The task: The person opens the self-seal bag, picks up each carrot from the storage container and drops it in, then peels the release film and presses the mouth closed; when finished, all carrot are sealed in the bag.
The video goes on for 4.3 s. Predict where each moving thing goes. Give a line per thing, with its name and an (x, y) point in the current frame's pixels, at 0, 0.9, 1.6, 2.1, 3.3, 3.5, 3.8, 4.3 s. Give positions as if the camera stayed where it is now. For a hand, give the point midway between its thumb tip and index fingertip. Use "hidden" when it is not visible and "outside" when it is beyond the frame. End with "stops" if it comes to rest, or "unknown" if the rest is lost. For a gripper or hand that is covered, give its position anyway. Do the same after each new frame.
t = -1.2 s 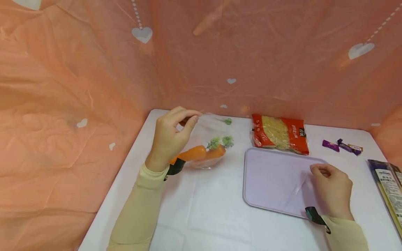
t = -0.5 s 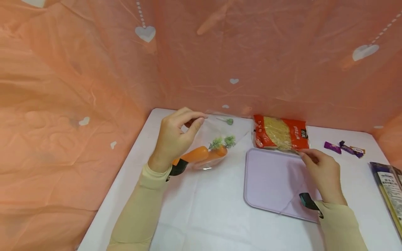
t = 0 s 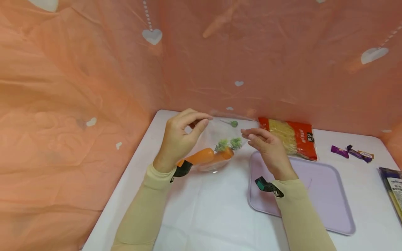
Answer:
clear self-seal bag with two carrots: (214, 145) (224, 145) (228, 147) (228, 150) (226, 148) (226, 149) (225, 151) (223, 161)
left hand: (208, 121) (204, 121) (203, 127) (199, 129) (203, 125) (203, 124) (203, 126) (206, 131)
right hand: (245, 134) (254, 132) (259, 133) (262, 134) (256, 133) (258, 132) (257, 133) (248, 135)

